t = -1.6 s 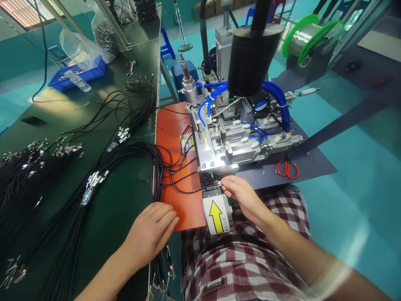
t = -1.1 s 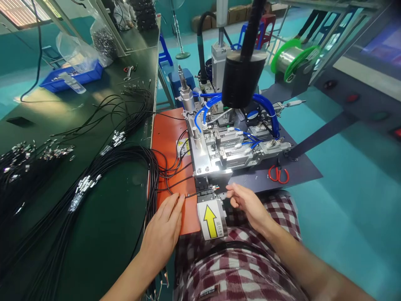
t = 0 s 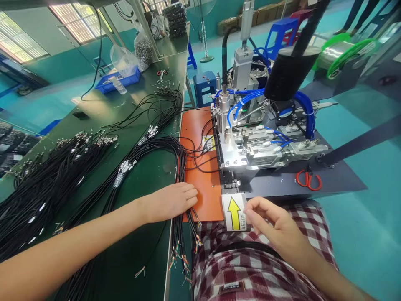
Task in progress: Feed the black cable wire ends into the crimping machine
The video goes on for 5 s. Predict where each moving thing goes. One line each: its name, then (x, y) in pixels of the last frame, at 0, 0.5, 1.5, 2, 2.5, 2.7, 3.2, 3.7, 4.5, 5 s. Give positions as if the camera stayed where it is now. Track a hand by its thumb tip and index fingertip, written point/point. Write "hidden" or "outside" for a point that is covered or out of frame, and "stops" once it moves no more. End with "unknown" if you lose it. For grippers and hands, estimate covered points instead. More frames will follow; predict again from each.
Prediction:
black cable with stripped wire ends: (190, 207) (208, 200) (212, 187) (211, 188) (213, 190) (212, 190) (211, 189) (212, 187) stops
left hand: (191, 203)/(190, 209) (219, 203)/(229, 202) (234, 187)/(239, 184) (234, 182)/(231, 188) (238, 190)/(234, 193) (237, 191)/(233, 194) (236, 186)/(231, 191) (238, 185)/(232, 190) (240, 186)/(236, 188) (228, 185)/(237, 185)
right hand: (246, 211)/(248, 220) (244, 208)/(245, 203) (235, 188)/(238, 196) (239, 185)/(239, 188) (236, 184)/(240, 192) (238, 182)/(241, 190) (236, 184)/(236, 189) (237, 180)/(239, 189) (237, 181)/(241, 191) (243, 176)/(247, 186)

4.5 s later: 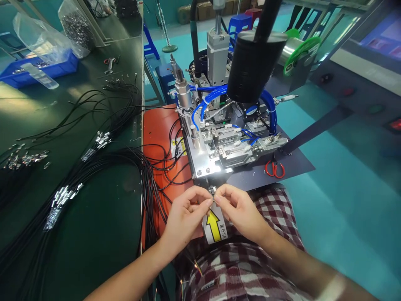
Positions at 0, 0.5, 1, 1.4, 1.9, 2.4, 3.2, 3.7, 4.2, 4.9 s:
black cable with stripped wire ends: (185, 207) (188, 202) (188, 198) stops
left hand: (216, 201)/(212, 202) (204, 200)/(214, 196) (202, 198)/(212, 192) stops
right hand: (213, 195)/(218, 204) (218, 186)/(224, 195) (216, 184)/(221, 192) (217, 184)/(222, 192) (217, 184)/(221, 192) (217, 185)/(221, 191) (217, 185)/(222, 192) (216, 184)/(221, 193) (217, 185)/(216, 190) (217, 184)/(222, 192)

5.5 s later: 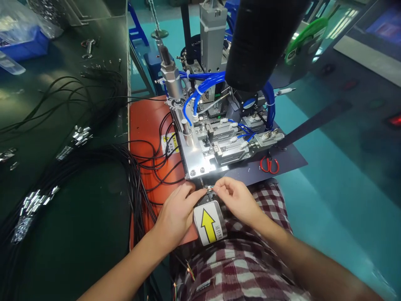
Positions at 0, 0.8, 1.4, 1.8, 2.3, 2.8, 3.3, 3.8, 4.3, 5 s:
black cable with stripped wire ends: (180, 200) (181, 201) (172, 202) (172, 201) (167, 181) (167, 184) stops
black cable with stripped wire ends: hidden hidden hidden hidden hidden (158, 234) (182, 257) (183, 226) (183, 212) (182, 218)
left hand: (195, 200)/(205, 191) (195, 201)/(206, 191) (177, 216)/(186, 198) (179, 224)/(177, 200) (172, 199)/(170, 178) (154, 224)/(159, 232) (204, 252)/(212, 253) (184, 229)/(185, 235) (212, 201)/(213, 195) (213, 213)/(211, 216)
right hand: (214, 188)/(215, 194) (211, 181)/(216, 192) (210, 183)/(216, 194) (209, 186)/(216, 195) (245, 215)/(242, 221) (228, 260)/(233, 270) (247, 201)/(230, 213) (220, 210)/(221, 209) (219, 204)/(220, 203) (217, 200)/(215, 203)

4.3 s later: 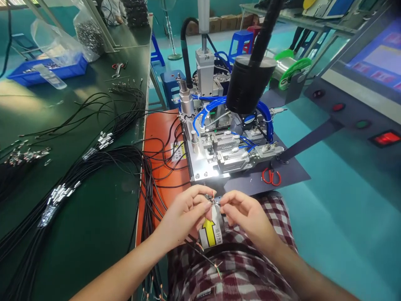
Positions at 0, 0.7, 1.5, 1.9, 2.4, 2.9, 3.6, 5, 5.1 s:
black cable with stripped wire ends: (188, 209) (187, 215) (189, 218) (189, 219) (189, 215) (189, 215) (188, 216) (187, 205) (187, 201)
left hand: (214, 200)/(215, 196) (215, 212)/(212, 216) (219, 212)/(215, 209) (216, 209)/(220, 210) (216, 207)/(216, 208) (214, 207)/(213, 212) (215, 209)/(214, 214) (205, 200)/(210, 201) (202, 199)/(212, 198)
right hand: (220, 204)/(222, 204) (218, 202)/(217, 204) (221, 212)/(215, 210) (224, 215)/(219, 216) (214, 208)/(218, 218) (219, 207)/(221, 214) (217, 207)/(216, 215) (216, 194)/(220, 201) (216, 191)/(220, 198)

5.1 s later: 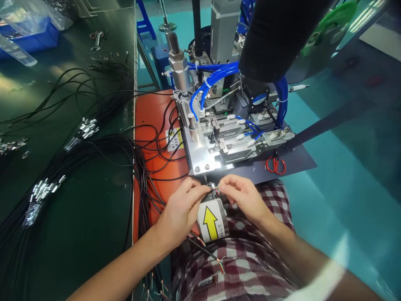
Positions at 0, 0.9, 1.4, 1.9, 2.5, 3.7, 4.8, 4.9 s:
right hand: (218, 184)/(222, 192) (216, 183)/(219, 189) (216, 183)/(220, 190) (216, 182)/(219, 189) (214, 182)/(215, 187) (213, 184)/(214, 188) (215, 182)/(222, 191) (217, 184)/(224, 194)

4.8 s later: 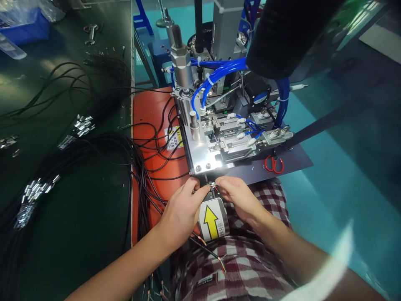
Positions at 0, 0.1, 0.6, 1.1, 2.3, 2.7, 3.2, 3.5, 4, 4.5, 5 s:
black cable with stripped wire ends: (184, 196) (185, 197) (185, 196) (186, 196) (187, 197) (187, 194) (188, 194) (185, 196) (176, 199) (167, 178) (169, 181)
left hand: (200, 196)/(211, 189) (200, 197)/(210, 189) (200, 195)/(211, 188) (198, 203)/(209, 187) (204, 199)/(210, 188) (203, 200)/(210, 188) (203, 199)/(210, 188) (198, 198)/(207, 190) (185, 217)/(186, 194) (170, 190)/(179, 173) (186, 216)/(190, 220)
right hand: (216, 182)/(223, 191) (218, 184)/(225, 194) (220, 186)/(221, 192) (218, 179)/(219, 187) (222, 177)/(217, 188) (217, 183)/(219, 188) (215, 178)/(218, 187) (216, 179)/(218, 189) (222, 179)/(218, 187) (256, 205)/(248, 206) (236, 215)/(228, 212)

